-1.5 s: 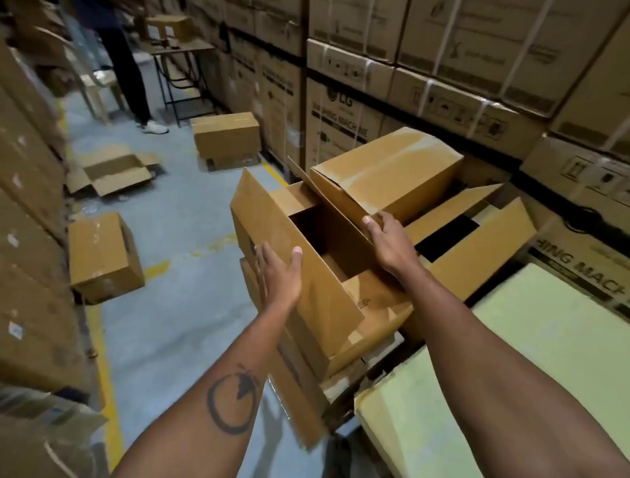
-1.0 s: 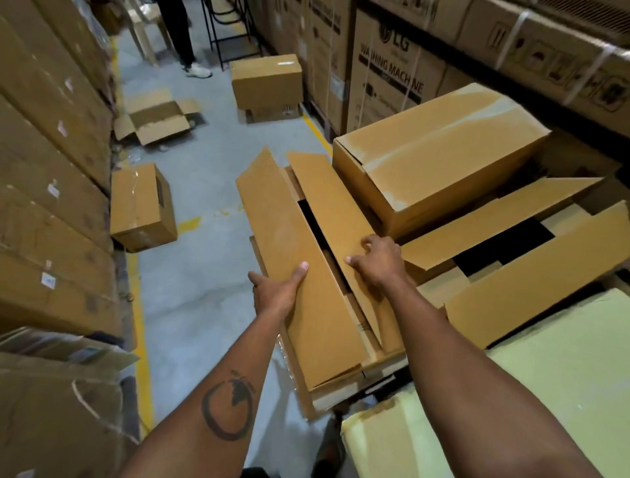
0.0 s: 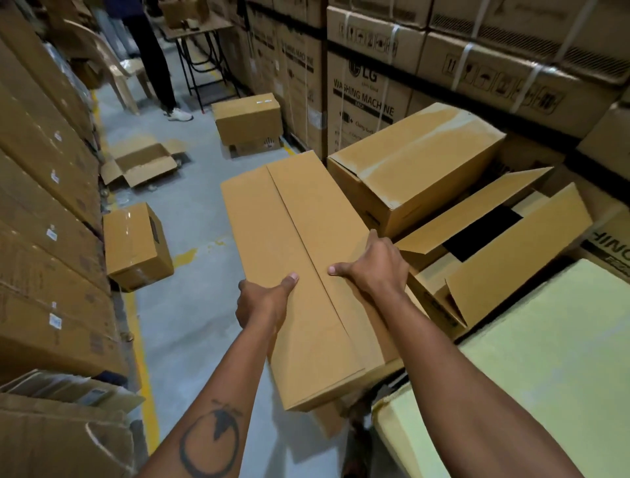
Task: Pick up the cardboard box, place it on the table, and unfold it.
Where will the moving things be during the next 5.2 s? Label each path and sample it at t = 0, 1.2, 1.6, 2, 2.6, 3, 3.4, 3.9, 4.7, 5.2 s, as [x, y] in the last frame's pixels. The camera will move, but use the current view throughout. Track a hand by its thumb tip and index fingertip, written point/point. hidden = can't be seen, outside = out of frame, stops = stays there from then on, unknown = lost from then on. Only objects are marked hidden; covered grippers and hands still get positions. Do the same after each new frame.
brown Crompton cardboard box: [315, 271] outside hidden outside outside outside outside outside outside outside
left hand: [294, 273]/[253, 290] outside unknown

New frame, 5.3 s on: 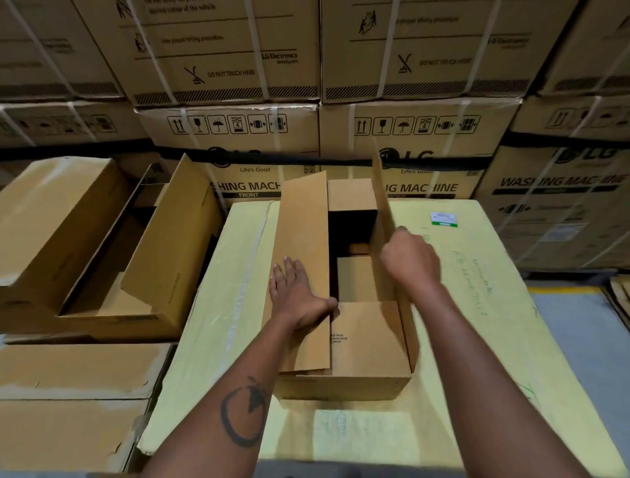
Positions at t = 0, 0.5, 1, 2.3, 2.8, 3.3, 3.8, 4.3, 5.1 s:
brown Crompton cardboard box: [343, 286] [348, 284] [331, 285] [326, 283] [324, 285] [328, 293] [335, 315] [319, 305] [313, 282]
left hand: [335, 301]/[295, 257] [318, 288]/[288, 255] [255, 273]/[269, 259] [226, 305]/[219, 302] [259, 292]/[269, 272] [297, 301]/[286, 283] [324, 389]/[320, 353] [297, 391]/[304, 384] [386, 331]/[352, 299]
right hand: [401, 245]/[401, 242] [442, 258]/[444, 275] [433, 272]/[445, 258] [394, 275]/[442, 250] [336, 289]/[353, 274] [329, 389]/[336, 373] outside/[323, 464] [377, 333]/[374, 296] [376, 293]/[366, 285]

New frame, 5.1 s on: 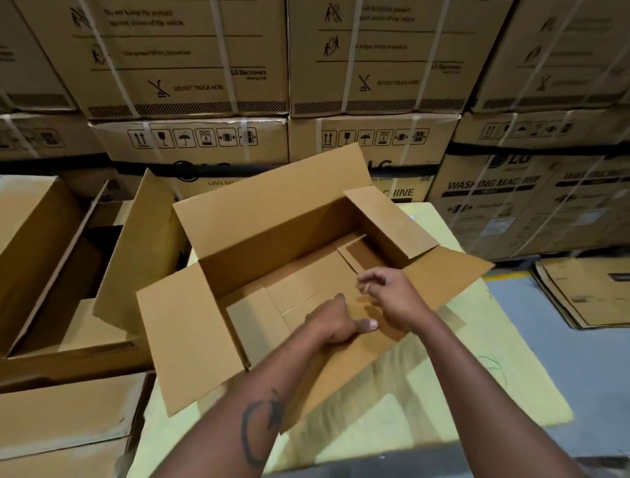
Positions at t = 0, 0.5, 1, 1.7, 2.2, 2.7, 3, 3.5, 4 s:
brown Crompton cardboard box: [305, 286] [310, 287] [352, 279] [368, 277] [366, 271] [365, 276] [374, 278] [364, 299] [348, 305]
left hand: [378, 323]/[341, 299] [351, 326]/[348, 318] [291, 292]/[297, 282] [280, 275]/[292, 259] [441, 305]/[425, 298] [467, 330]/[435, 320] [439, 339]/[422, 338] [342, 237]/[381, 240] [227, 275]/[284, 284]
right hand: [366, 289]/[356, 283] [399, 259]/[398, 245] [390, 271]/[389, 271] [494, 378]/[483, 335] [473, 285]/[479, 284] [464, 271]/[486, 257] [456, 267]/[474, 273] [427, 316]/[450, 332] [308, 380]/[316, 368]

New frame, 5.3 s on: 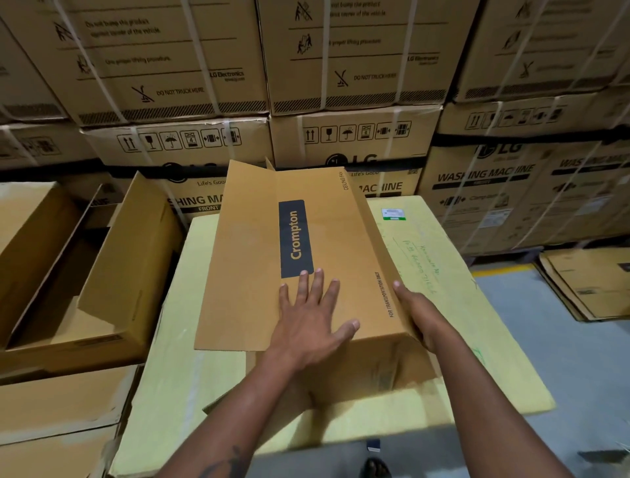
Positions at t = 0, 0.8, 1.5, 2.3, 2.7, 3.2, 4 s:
brown Crompton cardboard box: [315, 281] [319, 273] [317, 272] [318, 273] [317, 275] [334, 278] [331, 267]
left hand: [355, 318]/[335, 276] [410, 331]/[372, 277] [389, 310]/[367, 248] [426, 294]/[383, 254] [434, 315]/[389, 266] [366, 344]/[405, 302] [337, 332]/[347, 263]
right hand: [389, 281]/[384, 300] [403, 279]/[450, 265] [393, 255]/[380, 268] [427, 417]/[414, 382] [427, 386]/[399, 357] [462, 222]/[434, 239] [372, 273]/[373, 268]

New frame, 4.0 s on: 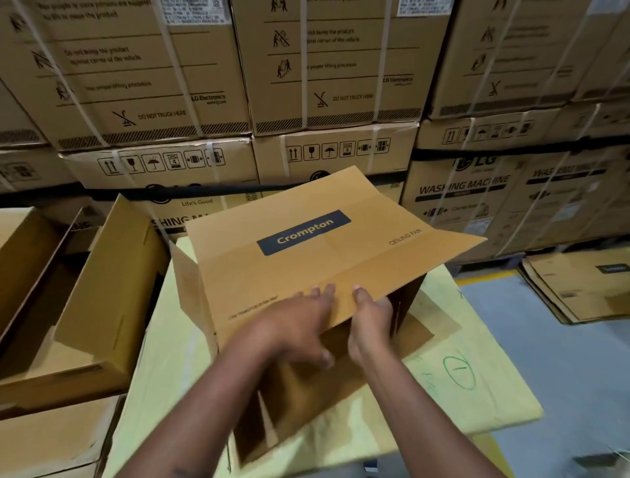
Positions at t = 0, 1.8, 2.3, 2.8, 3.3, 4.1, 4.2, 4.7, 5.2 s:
brown Crompton cardboard box: [315, 286] [323, 334] [308, 376] [327, 354] [350, 336] [552, 289] [570, 281] [562, 295] [580, 290]
left hand: [323, 353]/[330, 282] [280, 358]/[257, 356] [244, 383]/[226, 364] [247, 377]/[234, 391] [288, 337]/[283, 347] [484, 276]/[483, 287] [504, 273]/[505, 283] [524, 295]/[504, 289] [553, 234]/[527, 233]
right hand: [356, 290]/[357, 285] [407, 395]/[416, 407] [381, 385]/[402, 358] [393, 363]/[408, 347] [419, 321]/[417, 291] outside/[628, 261] outside [628, 287]/[621, 273] [594, 250]/[589, 244]

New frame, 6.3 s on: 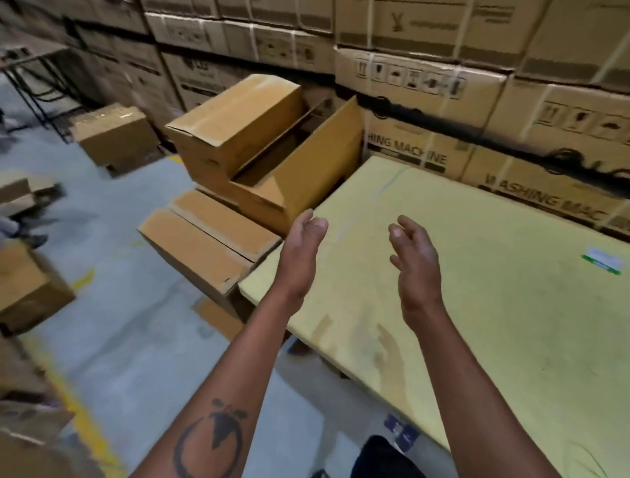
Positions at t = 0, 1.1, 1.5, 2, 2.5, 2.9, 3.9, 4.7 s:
brown cardboard box: [295, 168] [297, 165] [304, 174] [308, 176] [342, 168] [432, 224] [484, 255] [472, 249]
left hand: [324, 220]/[313, 210] [251, 134]/[255, 138] [260, 164]/[250, 162] [262, 163]/[252, 170] [283, 143]/[271, 150] [376, 201]/[351, 202] [487, 257]/[471, 222] [413, 203]/[414, 205]
right hand: [393, 227]/[398, 216] [296, 147]/[309, 154] [288, 157]/[311, 172] [289, 171]/[312, 189] [318, 148]/[345, 174] [420, 210]/[445, 239] [493, 256]/[556, 273] [507, 260]/[550, 261]

